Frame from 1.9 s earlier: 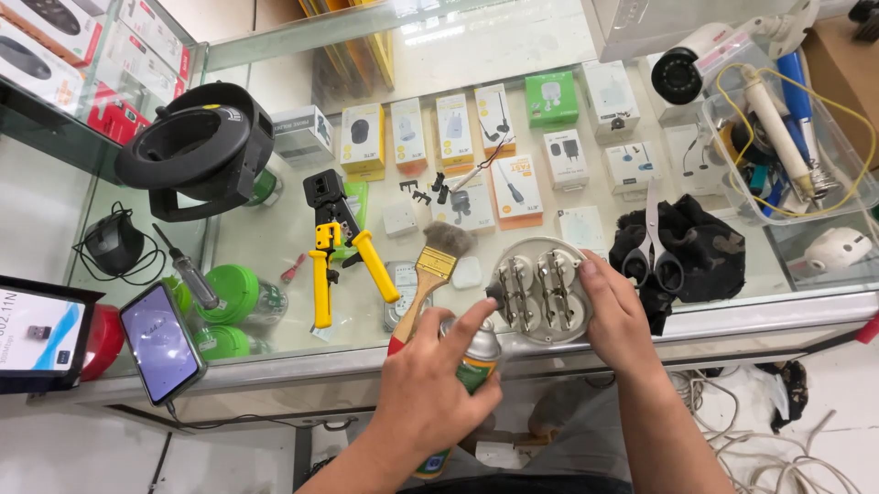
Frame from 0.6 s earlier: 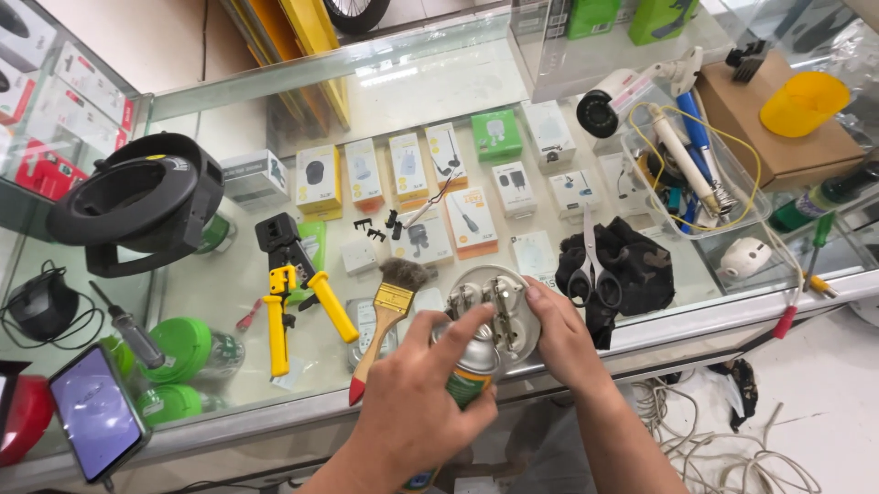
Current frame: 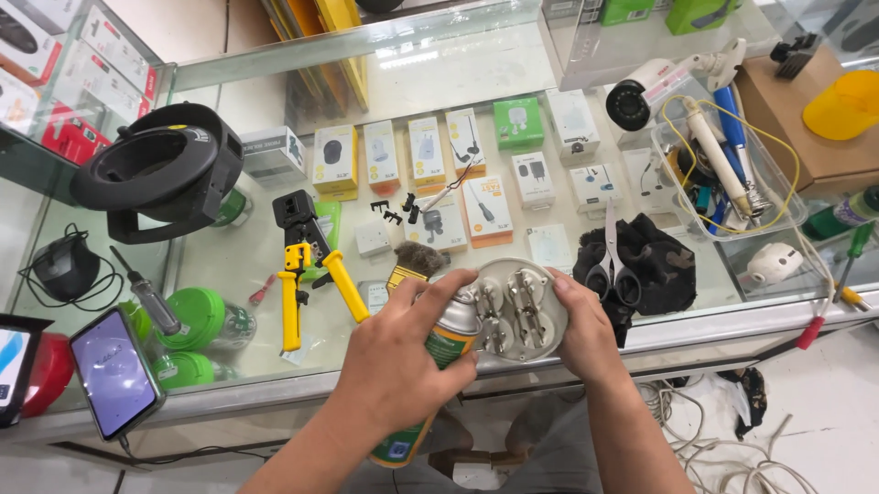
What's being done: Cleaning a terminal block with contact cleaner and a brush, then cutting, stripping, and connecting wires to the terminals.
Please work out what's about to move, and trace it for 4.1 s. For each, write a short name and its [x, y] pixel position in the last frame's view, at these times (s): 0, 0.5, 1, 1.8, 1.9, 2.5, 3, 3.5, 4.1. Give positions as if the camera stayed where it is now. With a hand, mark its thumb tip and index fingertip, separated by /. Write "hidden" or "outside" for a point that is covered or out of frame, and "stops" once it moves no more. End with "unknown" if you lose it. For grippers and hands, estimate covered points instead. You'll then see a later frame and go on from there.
green contact cleaner spray can: [434, 360] [479, 402] [437, 360] [420, 116] stops
round white socket terminal block: [516, 310] [525, 295] [531, 288] [539, 287] [542, 284] [586, 276] [579, 307] [567, 333] [559, 352]
wooden paintbrush with red tip: [411, 274] [411, 274] [411, 274] [411, 274] [411, 274] [416, 300] [429, 382] [447, 361] [446, 451]
left hand: [470, 355]/[473, 273] [500, 418]/[515, 338] [468, 359]/[451, 280] [451, 97]/[369, 37] [453, 100]/[361, 36] [394, 335]/[397, 278] [387, 450]/[441, 369] [456, 355]/[459, 335] [477, 435]/[500, 436]
right hand: [559, 279]/[519, 279] [581, 273]/[557, 259] [585, 270]/[564, 253] [601, 273]/[571, 250] [604, 272]/[576, 248] [654, 274]/[611, 230] [646, 309]/[602, 262] [635, 344]/[610, 289] [630, 359]/[594, 302]

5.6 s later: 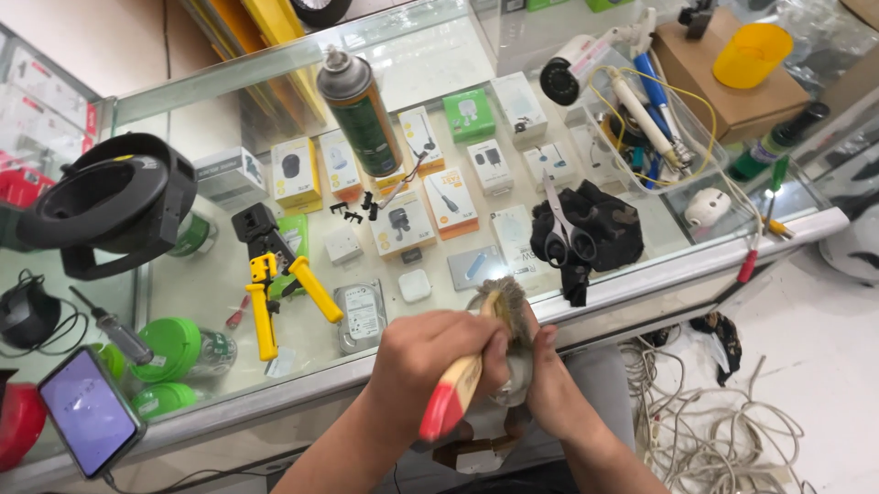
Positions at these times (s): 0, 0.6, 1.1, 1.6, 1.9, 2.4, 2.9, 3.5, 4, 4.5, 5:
round white socket terminal block: [516, 368] [506, 356] [536, 371] [547, 367] [541, 336] [530, 340] [522, 348] [528, 342] [548, 351] [578, 348] [559, 348]
wooden paintbrush with red tip: [474, 357] [408, 291] [459, 366] [445, 351] [493, 396] [459, 469] [459, 476] [518, 447] [440, 480] [443, 431] [407, 413]
left hand: [497, 331]/[493, 345] [430, 268]/[441, 276] [494, 342]/[494, 345] [480, 329]/[488, 335] [507, 387]/[500, 397] [492, 443]/[501, 464] [496, 452]/[501, 466] [528, 469]/[506, 486] outside/[482, 463] [463, 414]/[488, 406] [424, 392]/[456, 393]
right hand: [545, 324]/[503, 293] [575, 360]/[501, 309] [587, 349]/[507, 323] [592, 318]/[532, 294] [600, 321]/[551, 301] [600, 324]/[545, 314] [578, 334]/[523, 293] [588, 321]/[543, 274] [618, 355]/[580, 281] [637, 398]/[652, 318] [627, 378]/[618, 300]

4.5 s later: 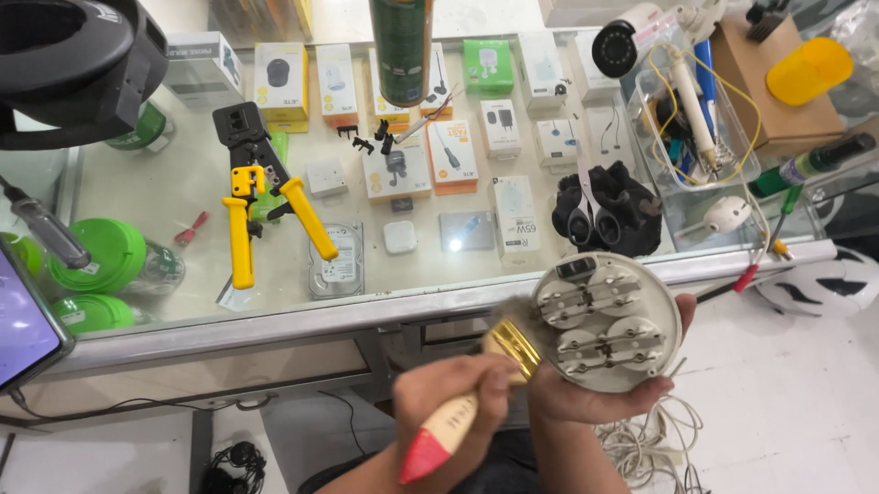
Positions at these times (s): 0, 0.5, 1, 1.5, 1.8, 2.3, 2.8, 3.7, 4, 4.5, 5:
green contact cleaner spray can: [401, 41] [401, 41] [401, 41] [401, 41] [401, 41] [401, 41] outside [477, 374] [523, 393] [517, 385] [512, 374]
round white socket terminal block: [606, 322] [582, 321] [545, 328] [556, 330] [568, 343] [598, 334] [617, 323] [660, 353] [668, 387] [646, 390] [627, 379]
wooden paintbrush with red tip: [474, 391] [433, 367] [422, 379] [397, 278] [380, 293] [413, 228] [423, 230] stops
left hand: [501, 376]/[517, 370] [457, 347]/[482, 352] [459, 347]/[451, 384] [408, 249]/[431, 273] [409, 288]/[423, 275] [399, 249]/[436, 217] [434, 7]/outside [515, 408]/[487, 330] [554, 434]/[590, 379] [536, 426]/[583, 358] [531, 404]/[578, 354]
right hand: [667, 381]/[690, 304] [657, 360]/[653, 281] [623, 328]/[578, 264] [628, 362]/[607, 287] [630, 372]/[625, 316] [676, 352]/[650, 280] [698, 337]/[664, 269] [742, 405]/[736, 313] [767, 474]/[762, 362] [708, 476]/[721, 381] [688, 459]/[694, 374]

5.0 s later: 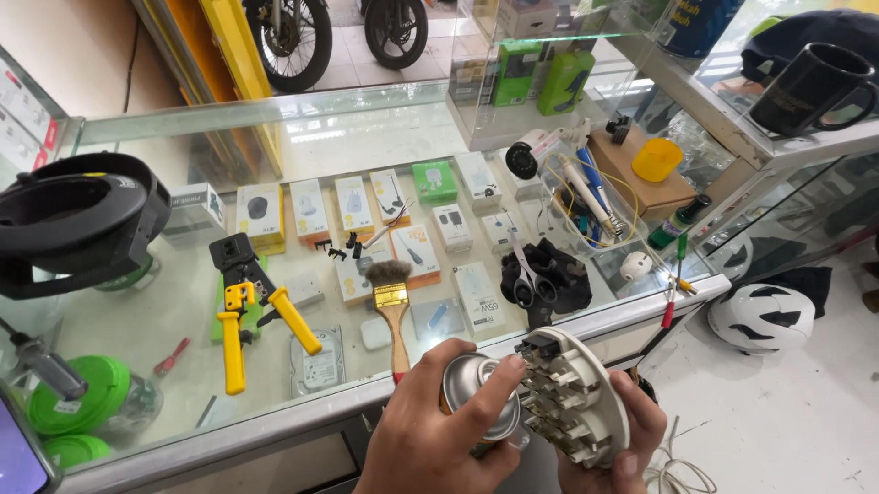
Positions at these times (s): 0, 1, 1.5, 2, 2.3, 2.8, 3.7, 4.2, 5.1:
green contact cleaner spray can: [478, 409] [463, 436] [452, 413] [426, 348] [304, 173] [317, 157] stops
round white socket terminal block: [571, 397] [571, 398] [543, 369] [539, 362] [555, 382] [563, 376] [545, 334] [529, 342] [526, 345]
wooden paintbrush with red tip: [394, 313] [394, 313] [394, 313] [394, 313] [394, 313] [394, 313] [404, 305] [447, 357] [445, 347]
left hand: [497, 429]/[513, 367] [511, 460]/[509, 383] [477, 444]/[502, 377] [454, 362]/[430, 283] [340, 158]/[238, 94] [338, 134]/[281, 96] [404, 337]/[413, 309] [456, 352]/[471, 346] [460, 342]/[476, 344]
right hand: [628, 450]/[619, 381] [611, 355]/[595, 339] [593, 345]/[567, 313] [590, 352]/[558, 315] [599, 368]/[568, 335] [614, 359]/[577, 331] [596, 333]/[575, 296] [581, 336]/[557, 302] [579, 340]/[560, 308]

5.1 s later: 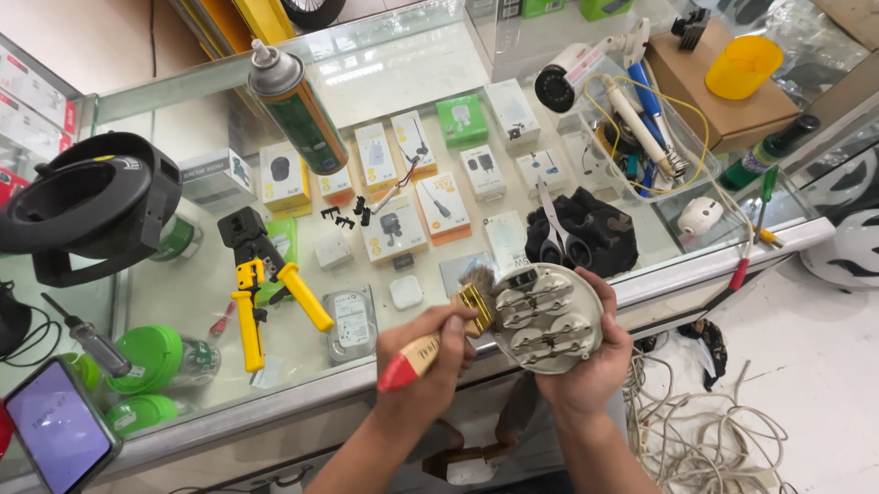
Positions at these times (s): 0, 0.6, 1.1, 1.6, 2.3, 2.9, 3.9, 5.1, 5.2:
round white socket terminal block: [547, 318] [553, 305] [523, 353] [527, 366] [502, 328] [517, 348] [539, 334] [401, 282] [404, 281]
wooden paintbrush with red tip: [439, 336] [460, 394] [427, 377] [427, 387] [494, 404] [492, 417] [432, 437] [179, 291] [186, 281]
left hand: [459, 327]/[481, 327] [467, 357]/[490, 369] [449, 364]/[466, 361] [449, 376]/[470, 374] [511, 383]/[517, 393] [504, 445]/[510, 385] [464, 415]/[476, 401] [209, 312]/[189, 289] [213, 304]/[190, 278]
right hand: [611, 314]/[589, 275] [612, 339]/[601, 287] [586, 344]/[551, 309] [578, 355]/[536, 324] [612, 364]/[526, 313] [627, 324]/[542, 302] [629, 306]/[564, 286] [433, 273]/[425, 239] [434, 279]/[425, 245]

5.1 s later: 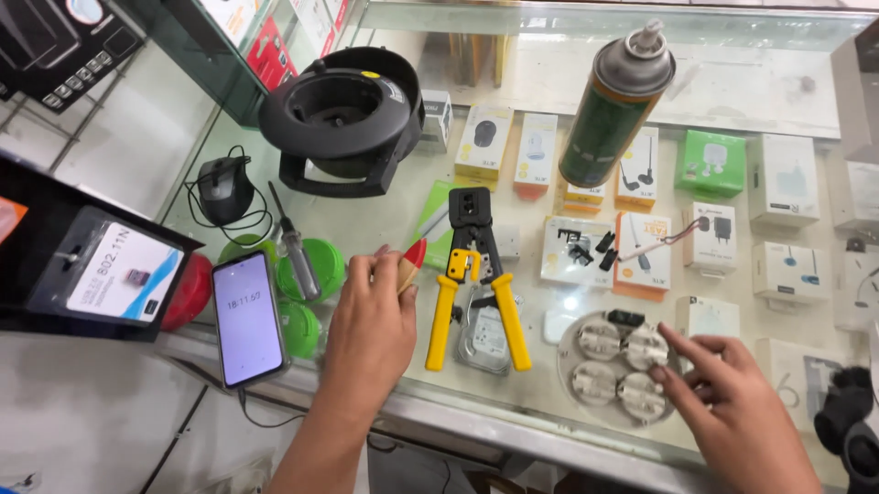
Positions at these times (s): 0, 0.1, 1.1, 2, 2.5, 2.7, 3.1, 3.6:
wooden paintbrush with red tip: [405, 272] [412, 260] [397, 318] [397, 318] [397, 318] [397, 318] hidden hidden
short white cable piece with exposed wires: [646, 248] [646, 248] [646, 231] outside outside outside outside outside
left hand: [411, 294]/[401, 260] [414, 284]/[404, 248] [622, 246]/[615, 231] outside outside outside [845, 469]/[847, 410] [868, 459]/[823, 415]
right hand: [661, 377]/[663, 327] [656, 382]/[657, 333] [705, 401]/[703, 358] outside outside outside outside outside

